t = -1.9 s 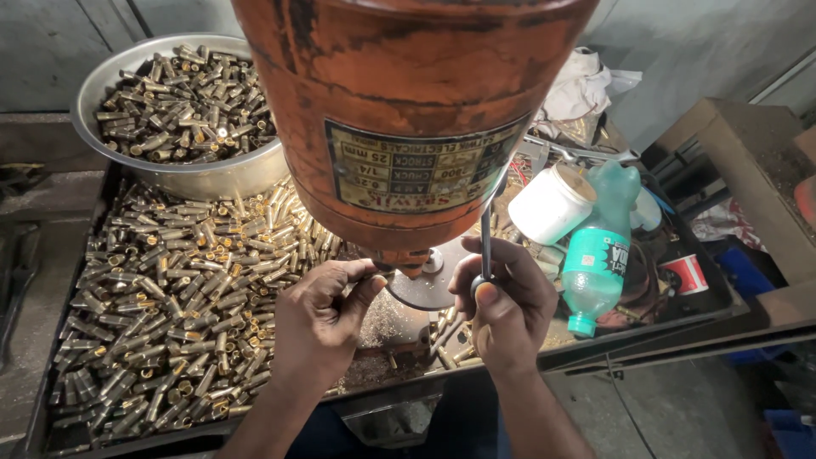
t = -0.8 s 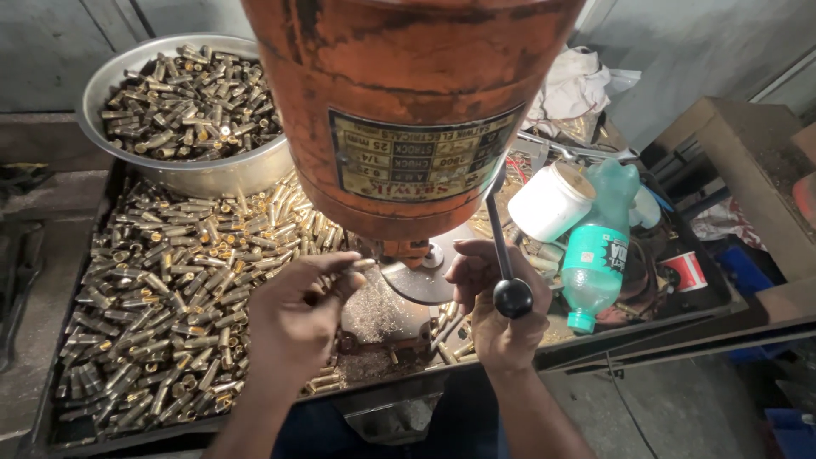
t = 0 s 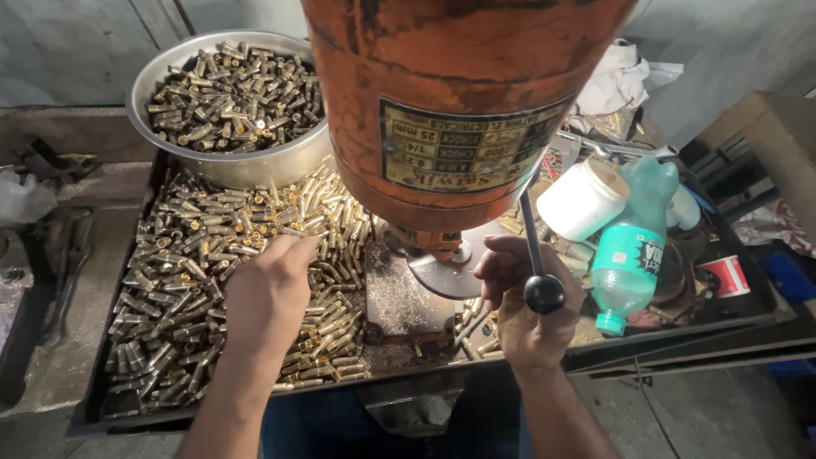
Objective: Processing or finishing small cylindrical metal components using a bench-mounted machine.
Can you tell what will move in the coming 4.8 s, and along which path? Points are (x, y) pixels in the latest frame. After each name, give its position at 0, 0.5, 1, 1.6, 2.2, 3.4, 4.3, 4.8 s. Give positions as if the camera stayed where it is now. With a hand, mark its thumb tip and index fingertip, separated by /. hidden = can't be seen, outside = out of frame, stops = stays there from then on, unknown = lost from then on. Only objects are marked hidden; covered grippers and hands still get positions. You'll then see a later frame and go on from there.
metal lever with black ball knob: (534, 251) (537, 248) (537, 248) (530, 248) (515, 240) (531, 246) stops
small brass cylinder: hidden hidden (362, 260) (409, 259) (409, 257) hidden hidden hidden
left hand: (302, 246)/(313, 235) (295, 267)/(300, 266) (366, 265)/(359, 260) (404, 270)/(400, 253) (404, 269)/(397, 254) (274, 229)/(289, 240) (319, 247)/(313, 229) (394, 266)/(392, 251)
right hand: (581, 322)/(497, 244) (577, 306)/(499, 239) (592, 327)/(497, 239) (568, 302)/(494, 234) (521, 273)/(502, 233) (579, 319)/(494, 235) stops

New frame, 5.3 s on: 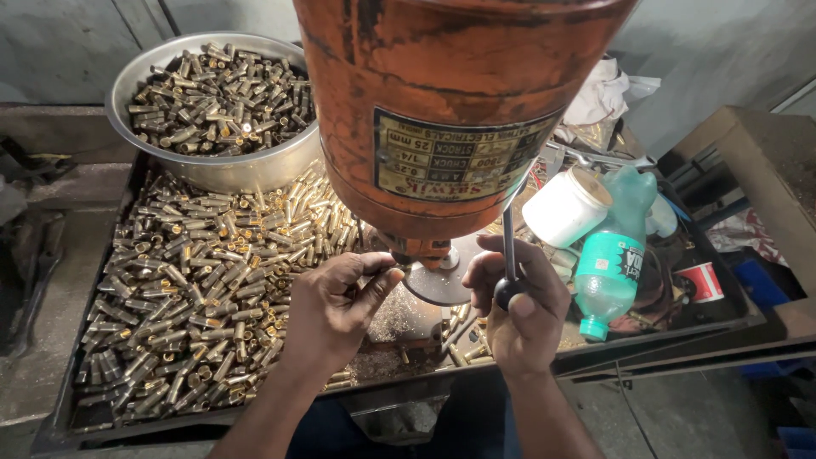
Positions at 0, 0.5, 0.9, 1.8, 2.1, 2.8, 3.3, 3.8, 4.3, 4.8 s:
small brass cylinder: hidden hidden hidden hidden hidden (338, 258) (393, 265) (397, 266) stops
left hand: (397, 276)/(389, 262) (396, 277)/(389, 263) (397, 276)/(391, 264) (254, 222)/(266, 228) (324, 246)/(321, 235) (348, 265)/(345, 258) (389, 276)/(386, 260) (393, 277)/(388, 260) stops
right hand: (525, 296)/(490, 240) (509, 288)/(490, 241) (504, 282)/(489, 237) (573, 323)/(485, 240) (572, 318)/(485, 240) (572, 319)/(486, 242) (568, 312)/(486, 243) (524, 298)/(491, 239) (507, 283)/(489, 245) (504, 278)/(489, 243)

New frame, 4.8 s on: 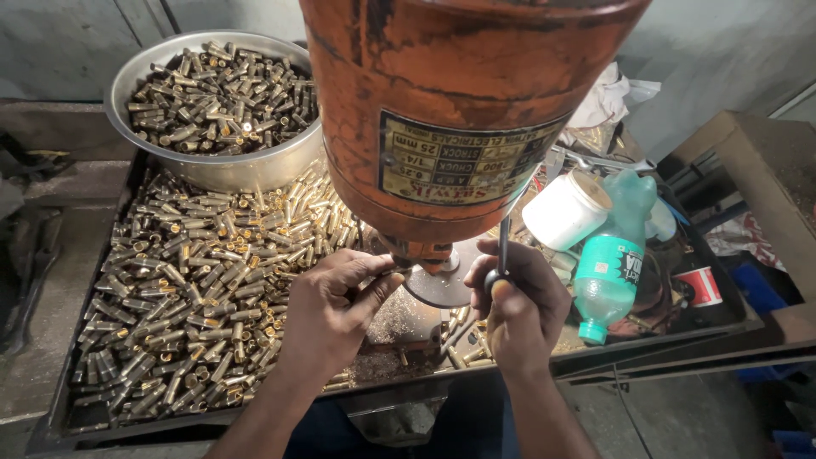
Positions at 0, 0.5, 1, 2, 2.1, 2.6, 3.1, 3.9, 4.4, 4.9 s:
metal lever with black ball knob: (502, 252) (521, 257) (524, 256) (523, 256) (519, 256) (504, 253) (499, 250) (521, 256) stops
small brass cylinder: hidden hidden hidden (398, 267) (399, 267) (399, 269) (398, 269) (356, 243) hidden hidden
left hand: (394, 282)/(393, 262) (301, 224)/(304, 232) (316, 223)/(305, 216) (395, 278)/(392, 265) (396, 278)/(391, 265) (396, 280)/(390, 266) (396, 279)/(391, 267) (356, 269)/(358, 248) (332, 234)/(331, 224) (268, 116)/(285, 106)
right hand: (505, 281)/(490, 245) (567, 318)/(485, 246) (571, 327)/(489, 246) (565, 324)/(489, 246) (552, 308)/(490, 246) (511, 293)/(491, 247) (503, 288)/(486, 243) (568, 321)/(485, 244) (566, 323)/(486, 242) (572, 328)/(489, 247)

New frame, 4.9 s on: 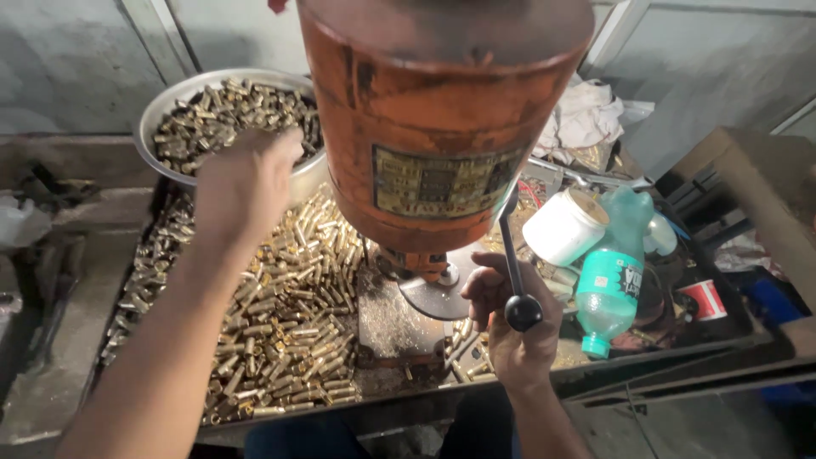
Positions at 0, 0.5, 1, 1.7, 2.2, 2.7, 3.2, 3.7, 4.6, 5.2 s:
metal lever with black ball knob: (513, 266) (516, 265) (514, 265) (516, 262) (513, 260) (500, 259) (495, 258) (509, 262) stops
small brass cylinder: hidden hidden hidden (350, 244) (399, 274) (401, 274) (400, 275) (400, 276) hidden hidden
left hand: (282, 144)/(298, 135) (210, 5)/(215, 10) (321, 236)/(346, 232) (354, 255)/(357, 243) (394, 282)/(391, 267) (399, 284)/(393, 270) (398, 283)/(391, 271) (397, 287)/(392, 271) (330, 280)/(331, 276) (384, 285)/(383, 269)
right hand: (554, 330)/(483, 258) (558, 330)/(487, 257) (542, 309)/(485, 258) (562, 327)/(483, 257) (567, 334)/(479, 253) (510, 300)/(486, 251) (497, 289)/(483, 252) (543, 320)/(481, 255) (550, 328)/(482, 255) (558, 325)/(482, 254)

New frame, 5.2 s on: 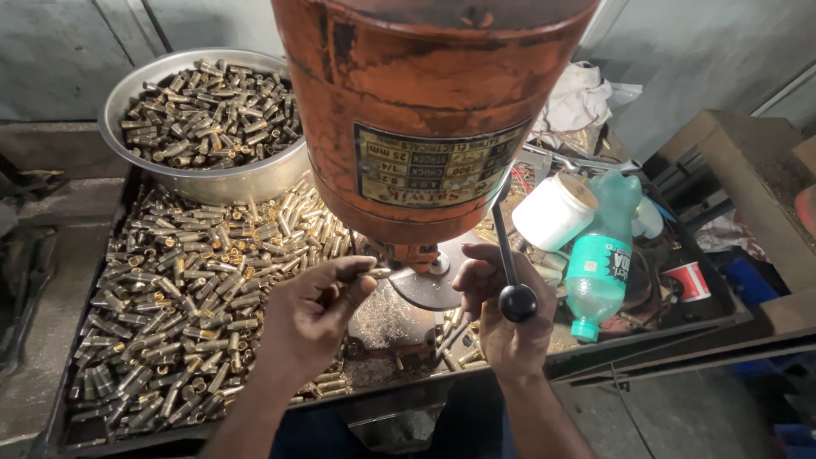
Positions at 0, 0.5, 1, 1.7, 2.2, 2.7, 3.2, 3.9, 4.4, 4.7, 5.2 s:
metal lever with black ball knob: (506, 256) (500, 255) (487, 253) (488, 252) (504, 258) (504, 256) (507, 256) (505, 257) (488, 254) stops
left hand: (372, 283)/(371, 267) (386, 283)/(379, 270) (385, 285)/(378, 270) (383, 286)/(378, 272) (351, 281)/(353, 267) (338, 299)/(326, 287) (328, 294)/(319, 288) (381, 286)/(380, 272) stops
right hand: (555, 326)/(473, 250) (536, 309)/(472, 250) (496, 292)/(474, 255) (499, 293)/(472, 252) (534, 306)/(471, 253) (555, 315)/(471, 254) (550, 315)/(475, 253) (552, 320)/(473, 255) (502, 300)/(482, 246) (495, 294)/(481, 245) (504, 292)/(476, 248)

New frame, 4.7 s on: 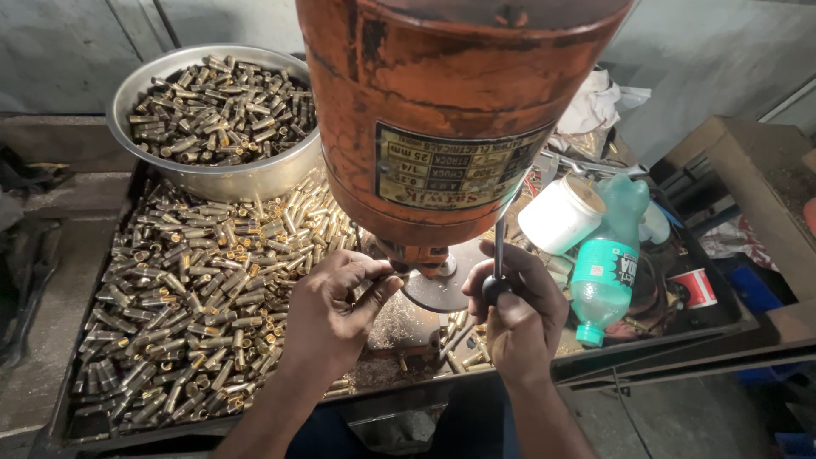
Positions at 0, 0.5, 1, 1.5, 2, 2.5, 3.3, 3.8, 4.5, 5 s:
metal lever with black ball knob: (498, 255) (502, 256) (518, 258) (516, 261) (516, 260) (516, 259) (499, 256) (495, 256) (517, 260) (518, 258)
small brass cylinder: hidden hidden hidden hidden (344, 301) (394, 273) (399, 273) (398, 275) hidden hidden
left hand: (396, 286)/(389, 271) (397, 286)/(388, 270) (328, 266)/(327, 261) (341, 363)/(344, 331) (351, 314)/(344, 307) (391, 283)/(387, 268) (394, 284)/(389, 268) (395, 286)/(389, 268) (313, 273)/(321, 277) (342, 366)/(346, 344)
right hand: (506, 295)/(492, 245) (516, 294)/(487, 248) (573, 325)/(483, 248) (567, 327)/(480, 249) (567, 317)/(480, 251) (567, 326)/(481, 249) (507, 296)/(486, 256) (498, 289)/(482, 251) (573, 340)/(482, 251) (577, 335)/(481, 249)

